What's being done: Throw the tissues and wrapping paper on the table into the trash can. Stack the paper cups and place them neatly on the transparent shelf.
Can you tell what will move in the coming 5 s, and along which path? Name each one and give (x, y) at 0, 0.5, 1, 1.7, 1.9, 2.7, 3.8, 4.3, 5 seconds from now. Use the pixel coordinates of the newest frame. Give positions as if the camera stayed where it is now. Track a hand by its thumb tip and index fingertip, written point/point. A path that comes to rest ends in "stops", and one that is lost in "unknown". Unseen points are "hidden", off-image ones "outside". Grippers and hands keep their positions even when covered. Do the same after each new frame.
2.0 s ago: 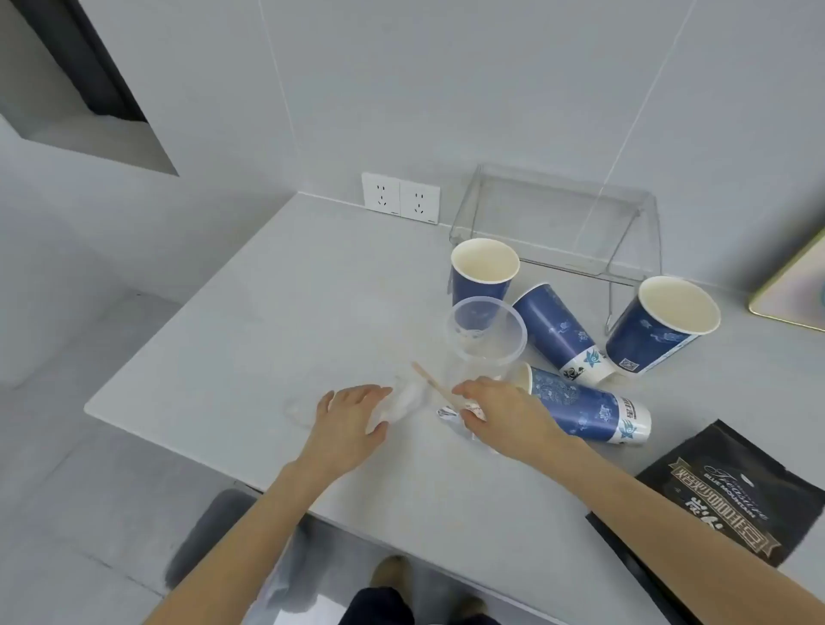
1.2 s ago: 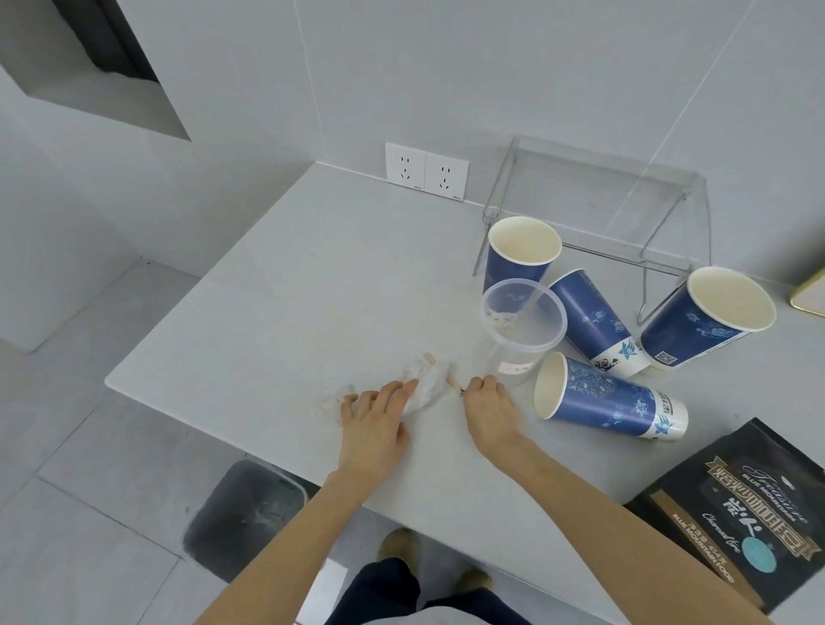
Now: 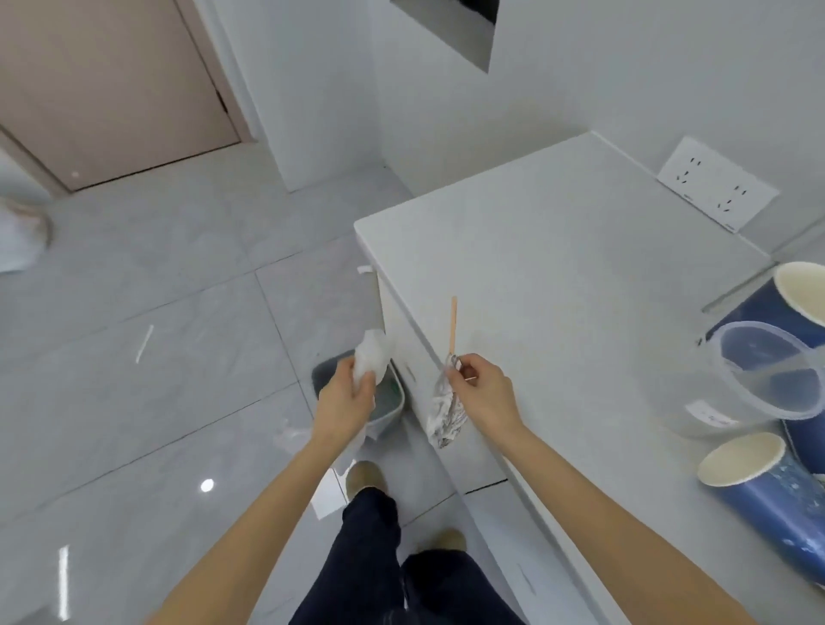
white tissue: (365, 374) (300, 407) (317, 395) (351, 421) (369, 416) (369, 416) hidden hidden hidden
crumpled wrapper with wooden stick: (446, 402) (349, 379) (348, 366) (361, 403) (361, 395) (361, 395) hidden hidden hidden
blue paper cup: (780, 309) (780, 309) (780, 309) (780, 309) (780, 309) (780, 309) (780, 309) (780, 309) (803, 323)
left hand: (368, 367)/(359, 353) (270, 357)/(267, 361) (289, 339)/(289, 345) (332, 381)/(328, 387) (328, 380)/(322, 380) (289, 319)/(287, 300) (562, 250)/(564, 208) (774, 296)/(779, 247) outside
right hand: (449, 363)/(446, 369) (337, 344)/(338, 343) (339, 337)/(340, 343) (358, 385)/(363, 380) (354, 384)/(360, 375) (321, 325)/(331, 296) (576, 278)/(598, 227) (811, 340)/outside outside

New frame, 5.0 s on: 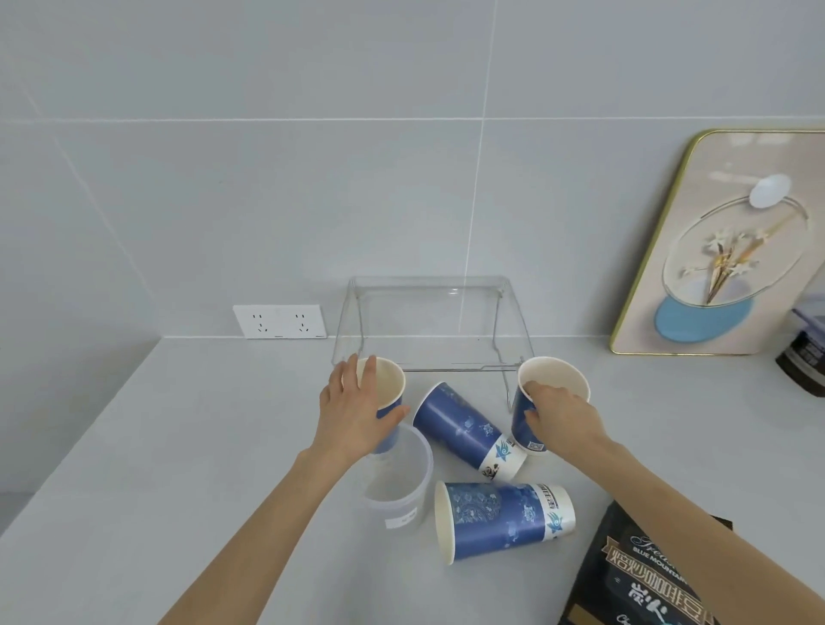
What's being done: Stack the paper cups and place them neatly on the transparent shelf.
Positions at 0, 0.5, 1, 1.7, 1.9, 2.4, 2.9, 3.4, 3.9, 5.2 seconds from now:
blue paper cup: (383, 402) (379, 400) (380, 416) (374, 419) (373, 412) (360, 290) (360, 254) (362, 264) stops
blue paper cup: (547, 401) (497, 334) (381, 340) (370, 386) (373, 376) (356, 238) (356, 207) (357, 220) stops
left hand: (407, 401)/(370, 350) (394, 405)/(349, 354) (401, 414)/(357, 359) (385, 413)/(351, 363) (381, 398)/(349, 348) (356, 254)/(326, 215) (359, 216)/(338, 195) (359, 237)/(333, 211) (368, 288)/(350, 255) (428, 411)/(424, 414)
right hand: (532, 402)/(530, 389) (498, 315)/(488, 301) (397, 330)/(387, 324) (405, 401)/(401, 353) (391, 397)/(394, 357) (372, 259)/(385, 226) (370, 225)/(380, 204) (370, 248)/(385, 223) (404, 283)/(404, 250) (462, 452)/(468, 402)

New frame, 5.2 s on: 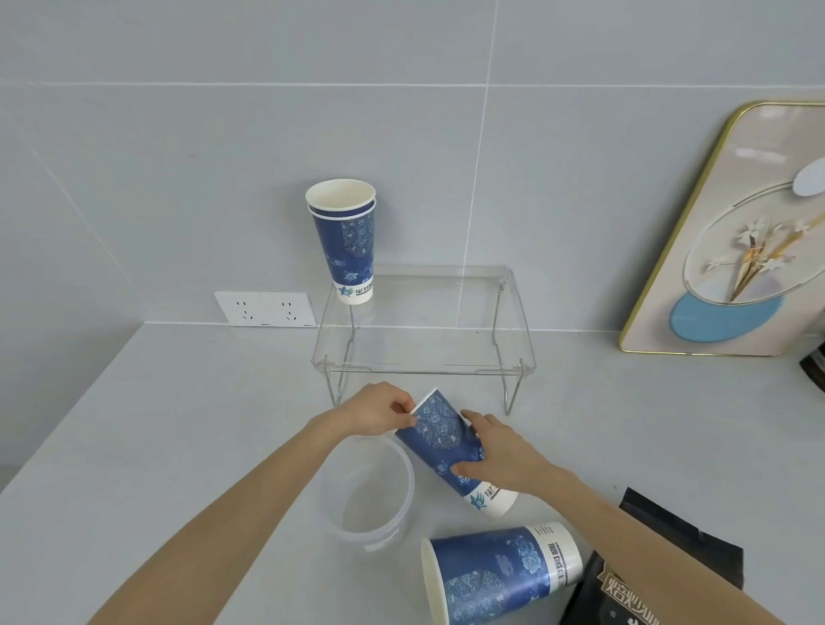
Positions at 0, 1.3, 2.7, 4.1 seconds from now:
blue paper cup: (451, 450) (439, 436) (438, 461) (435, 425)
blue paper cup: (499, 572) (490, 589) (464, 370) (436, 374)
left hand: (414, 418)/(411, 419) (447, 456)/(426, 377) (446, 459)/(428, 385) (423, 393)/(409, 321)
right hand: (450, 464)/(459, 407) (454, 564)/(453, 477) (467, 383)/(484, 330) (458, 391)/(465, 328)

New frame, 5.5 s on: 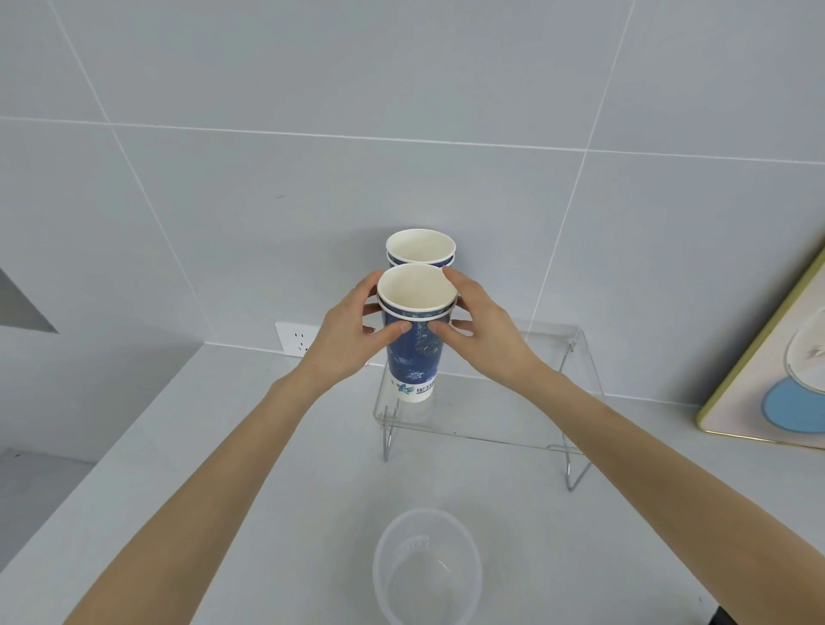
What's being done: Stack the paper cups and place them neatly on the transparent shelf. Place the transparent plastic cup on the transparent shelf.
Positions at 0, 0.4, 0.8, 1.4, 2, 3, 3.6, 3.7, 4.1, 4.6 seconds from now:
transparent plastic cup: (427, 570) (427, 570) (427, 570) (428, 578) (483, 495) (498, 330) (482, 307) (481, 306) (475, 308) (475, 308)
left hand: (407, 318)/(392, 268) (402, 332)/(373, 275) (388, 416)/(385, 371) outside/(401, 517) (471, 524)/(470, 479) (510, 358)/(503, 308) (490, 339)/(476, 285) (490, 340)/(474, 285) (509, 356)/(493, 295) (575, 441)/(549, 374)
right hand: (434, 321)/(444, 266) (433, 343)/(452, 269) (450, 417)/(444, 350) (474, 600)/(448, 574) (546, 531)/(531, 511) (529, 335)/(518, 327) (505, 313)/(497, 298) (504, 313)/(495, 296) (513, 328)/(511, 278) (623, 425)/(611, 364)

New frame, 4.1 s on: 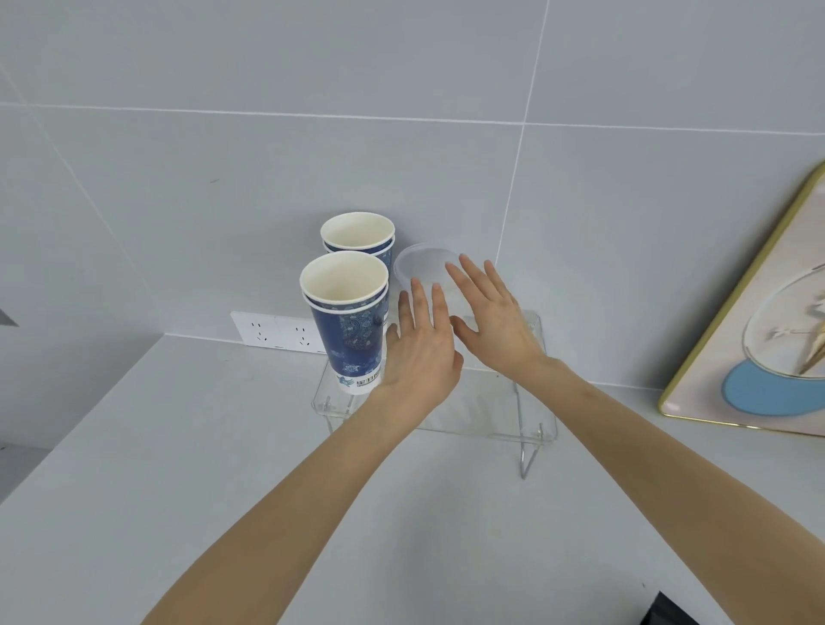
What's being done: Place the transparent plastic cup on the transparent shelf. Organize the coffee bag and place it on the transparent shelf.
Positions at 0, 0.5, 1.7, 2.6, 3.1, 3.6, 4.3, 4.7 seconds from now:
black coffee bag: (666, 612) (666, 612) outside (557, 552) (553, 545) (544, 537) (517, 337) (515, 287)
left hand: (446, 343)/(430, 280) (493, 432)/(472, 362) outside (578, 555)/(565, 533) (575, 574)/(558, 547) outside/(550, 599) (499, 363)/(502, 365) (492, 286)/(492, 291)
right hand: (453, 314)/(451, 261) (553, 414)/(543, 351) outside/(689, 612) (699, 542)/(696, 477) (653, 620)/(644, 590) (651, 604)/outside (617, 359)/(597, 367) (577, 288)/(566, 304)

